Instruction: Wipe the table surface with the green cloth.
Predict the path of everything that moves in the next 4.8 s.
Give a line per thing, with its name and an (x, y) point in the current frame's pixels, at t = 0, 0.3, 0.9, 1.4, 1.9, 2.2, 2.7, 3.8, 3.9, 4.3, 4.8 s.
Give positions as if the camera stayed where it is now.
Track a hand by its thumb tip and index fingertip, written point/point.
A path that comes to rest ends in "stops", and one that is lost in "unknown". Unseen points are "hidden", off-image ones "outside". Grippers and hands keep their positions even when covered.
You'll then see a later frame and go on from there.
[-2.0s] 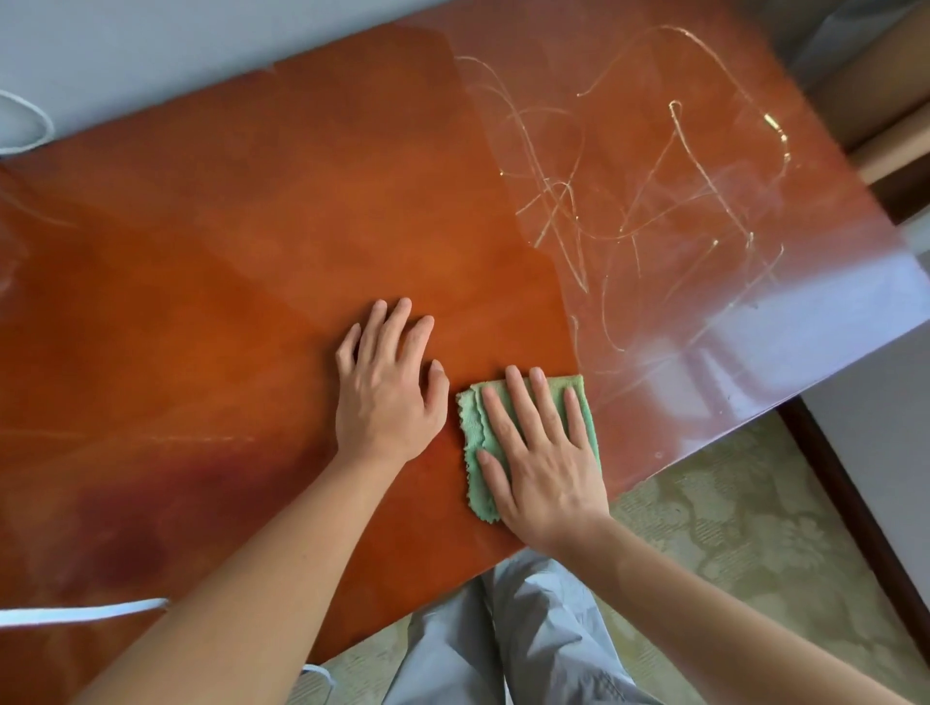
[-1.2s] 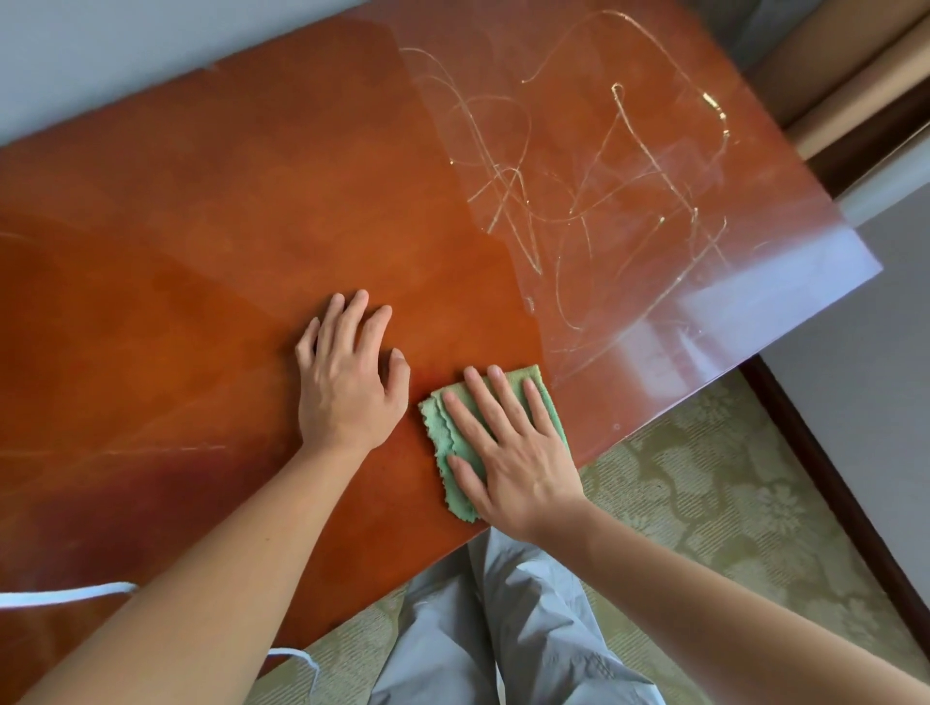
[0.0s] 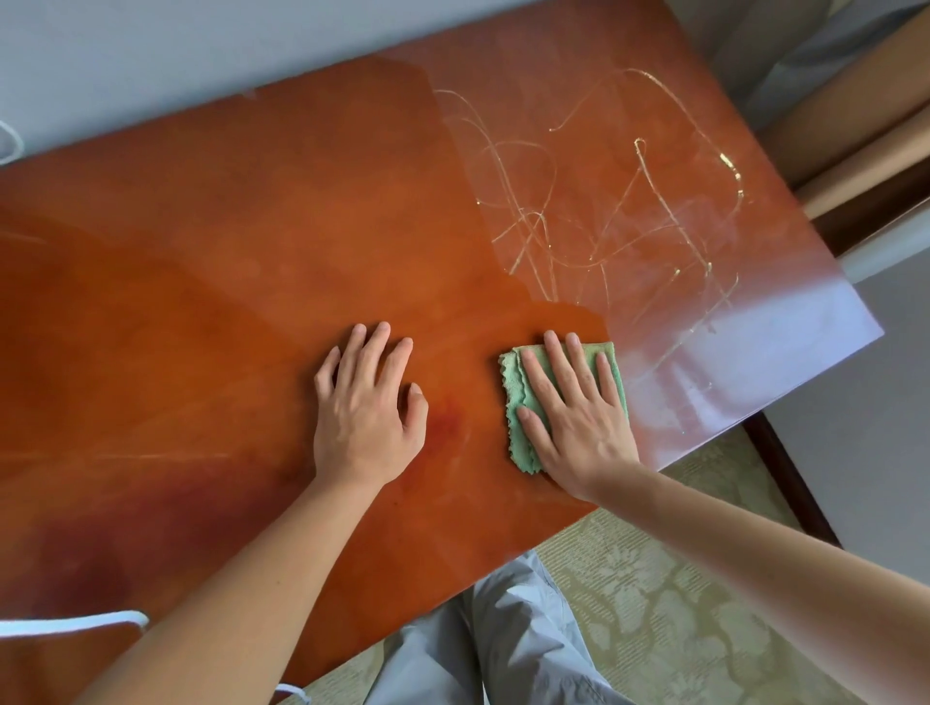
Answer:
green cloth: (562, 406) (530, 313) (539, 363) (526, 296) (518, 268) (501, 222) (505, 249) (488, 168) (489, 169) (494, 204) (479, 177)
left hand: (411, 382)/(398, 339) (411, 382)/(398, 339) (412, 382)/(397, 344) (417, 363)/(402, 330) (429, 271)/(413, 238) stops
right hand: (525, 402)/(529, 348) (495, 310)/(500, 262) (501, 362)/(502, 309) (487, 294)/(493, 243) (477, 265)/(478, 216) (462, 221)/(461, 173) (465, 254)/(462, 203) (448, 169)/(443, 125) (451, 171)/(447, 127) (455, 209)/(451, 165) (438, 179)/(439, 131)

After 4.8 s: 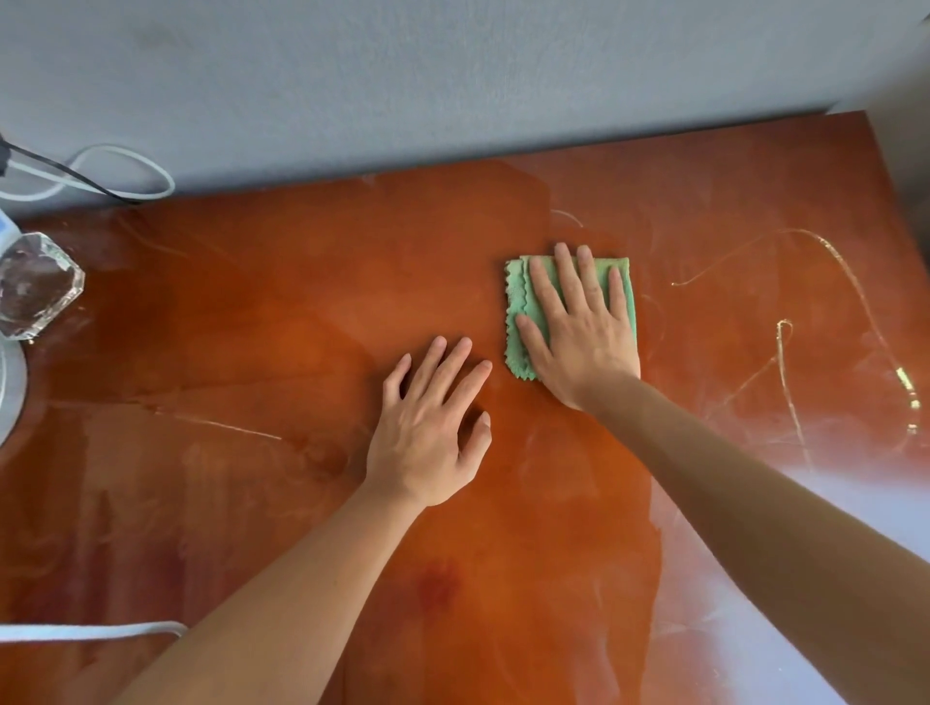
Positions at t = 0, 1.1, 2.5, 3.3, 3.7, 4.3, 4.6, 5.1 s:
green cloth: (570, 318) (581, 230) (392, 223) (617, 245) (623, 181) (648, 288) (630, 217) (648, 381)
left hand: (481, 408)/(479, 359) (482, 411)/(480, 362) (483, 416)/(482, 367) (542, 373)/(523, 331) stops
right hand: (522, 312)/(542, 256) (539, 221)/(558, 175) (346, 225)/(348, 179) (574, 240)/(580, 191) (582, 174)/(589, 131) (602, 284)/(607, 232) (587, 213)/(596, 167) (599, 379)/(609, 319)

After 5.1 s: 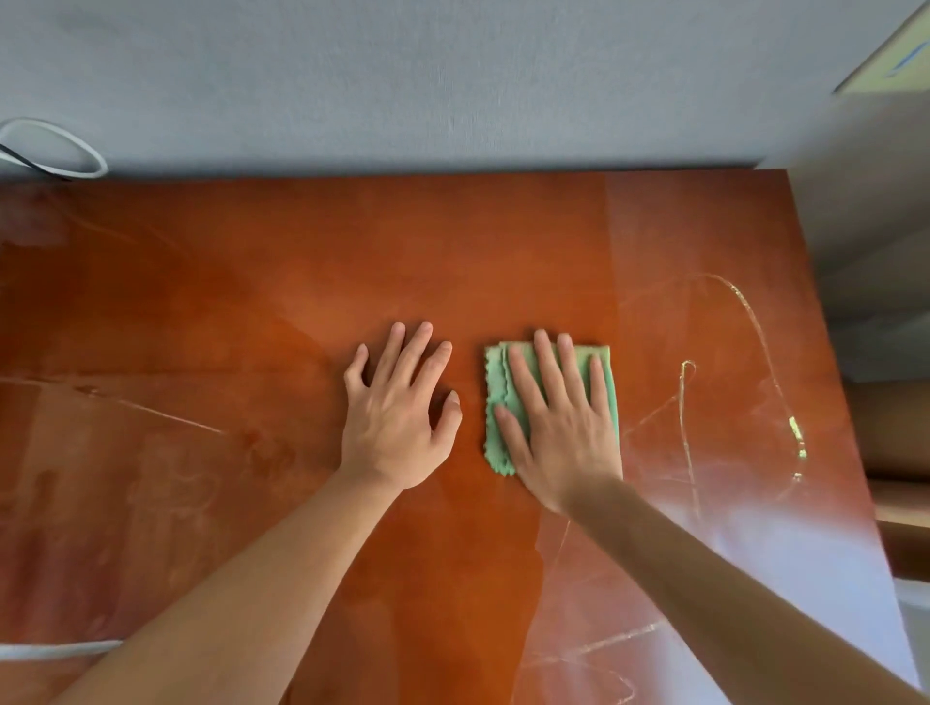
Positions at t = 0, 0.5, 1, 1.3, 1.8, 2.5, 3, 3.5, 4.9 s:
green cloth: (551, 408) (560, 351) (550, 535) (552, 480) (535, 603) (549, 608) (538, 637) (502, 704) (617, 554)
left hand: (451, 389)/(439, 345) (451, 388)/(441, 342) (451, 389)/(443, 344) (454, 393)/(443, 343) (453, 408)/(448, 352) (477, 515)/(493, 463) stops
right hand: (503, 402)/(522, 344) (516, 341)/(533, 289) (502, 519)/(531, 459) (504, 463)/(532, 409) (487, 585)/(520, 519) (502, 583)/(540, 519) (490, 617)/(527, 550) (455, 689)/(488, 614) (573, 530)/(606, 472)

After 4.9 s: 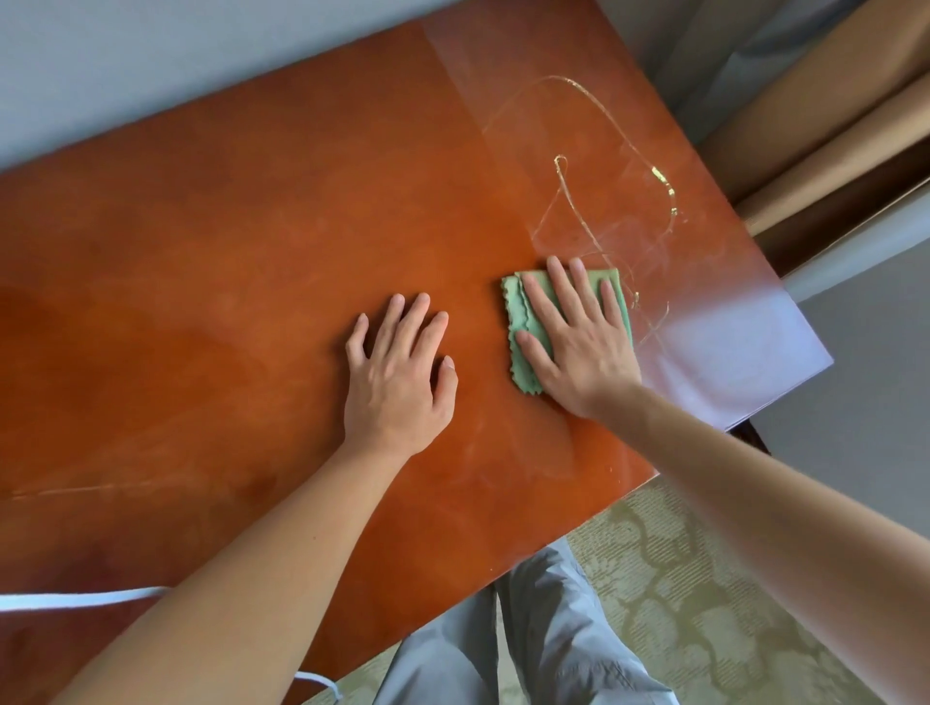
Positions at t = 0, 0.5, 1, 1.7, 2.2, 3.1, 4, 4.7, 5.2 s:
green cloth: (565, 330) (576, 402) (549, 264) (559, 280) (568, 289) (551, 246) (536, 216) (515, 168) (477, 65)
left hand: (444, 354)/(436, 311) (441, 353)/(434, 312) (439, 353)/(433, 315) (472, 256)/(452, 221) (472, 236)/(447, 205) (470, 235)/(448, 206) (469, 229)/(448, 205) (463, 230)/(442, 209) (451, 162)/(419, 138)
right hand: (524, 327)/(531, 275) (533, 404)/(539, 347) (505, 265)/(510, 215) (515, 279)/(515, 230) (525, 294)/(522, 244) (510, 255)/(505, 207) (495, 225)/(487, 179) (475, 173)/(470, 130) (436, 62)/(438, 23)

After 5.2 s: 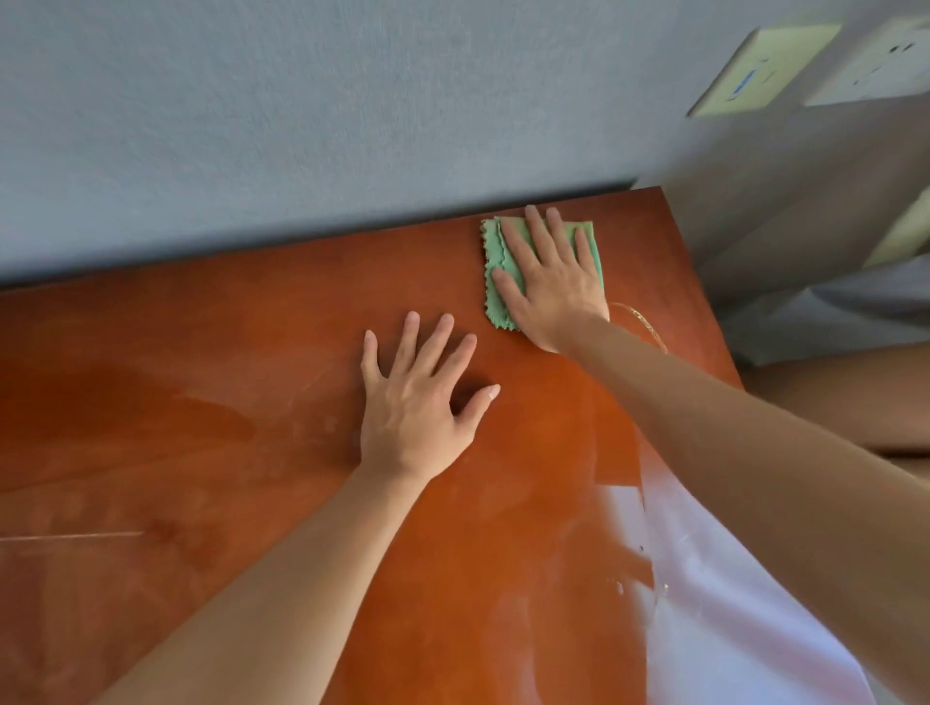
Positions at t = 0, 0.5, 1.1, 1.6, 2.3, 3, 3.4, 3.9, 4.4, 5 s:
green cloth: (542, 273) (548, 313) (527, 252) (586, 326) (616, 302) (605, 239) (632, 353) (615, 319) (662, 458) (662, 425)
left hand: (489, 381)/(462, 337) (490, 381)/(464, 337) (489, 383)/(463, 339) (490, 382)/(464, 337) (486, 381)/(461, 336) (527, 416)/(502, 370) stops
right hand: (500, 266)/(512, 220) (504, 308)/(513, 256) (488, 250)/(493, 201) (543, 319)/(555, 267) (578, 299)/(583, 249) (567, 234)/(569, 188) (590, 350)/(591, 297) (576, 316)/(580, 264) (615, 458)/(621, 397) (620, 420)/(627, 364)

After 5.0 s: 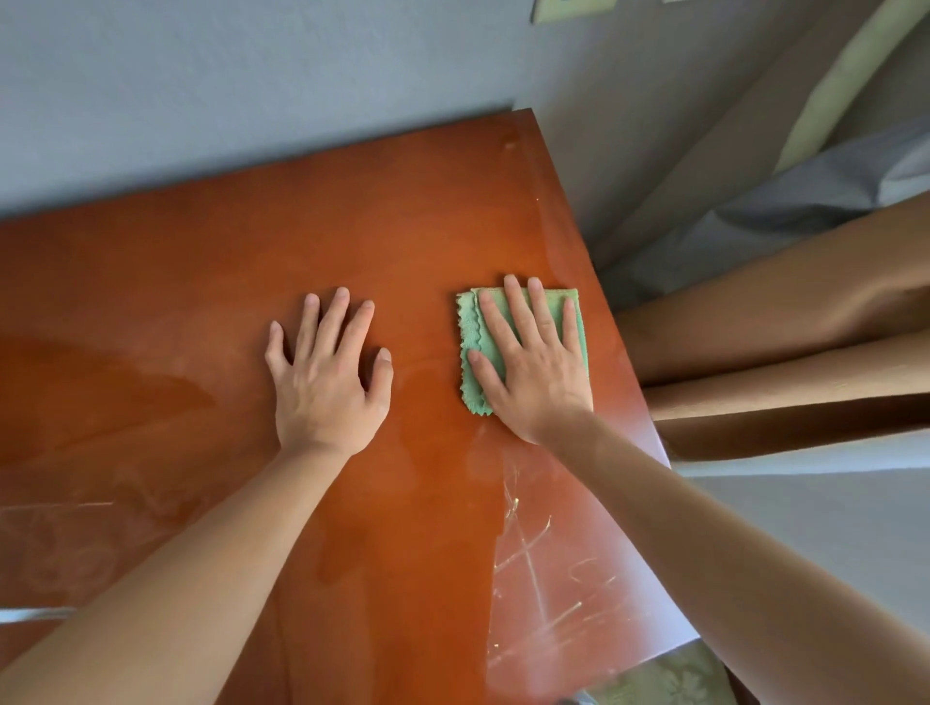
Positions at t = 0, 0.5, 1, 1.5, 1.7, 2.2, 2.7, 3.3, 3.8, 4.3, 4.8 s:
green cloth: (522, 350) (532, 453) (522, 458) (514, 434) (519, 489) (524, 469) (509, 621) (496, 653) (560, 622) (636, 595) (585, 570)
left hand: (380, 346)/(361, 304) (382, 347)/(361, 302) (382, 348)/(361, 301) (379, 366)/(372, 327) (446, 461)/(450, 413) (448, 470)/(449, 420) (453, 474)/(447, 419) (457, 483)/(452, 423) stops
right hand: (475, 347)/(490, 293) (485, 443)/(503, 383) (474, 446)/(497, 387) (466, 422)/(490, 363) (470, 481)/(494, 417) (477, 466)/(495, 403) (457, 621)/(476, 543) (447, 658)/(467, 577) (508, 607)/(541, 536) (595, 589)/(609, 521) (540, 566)/(556, 498)

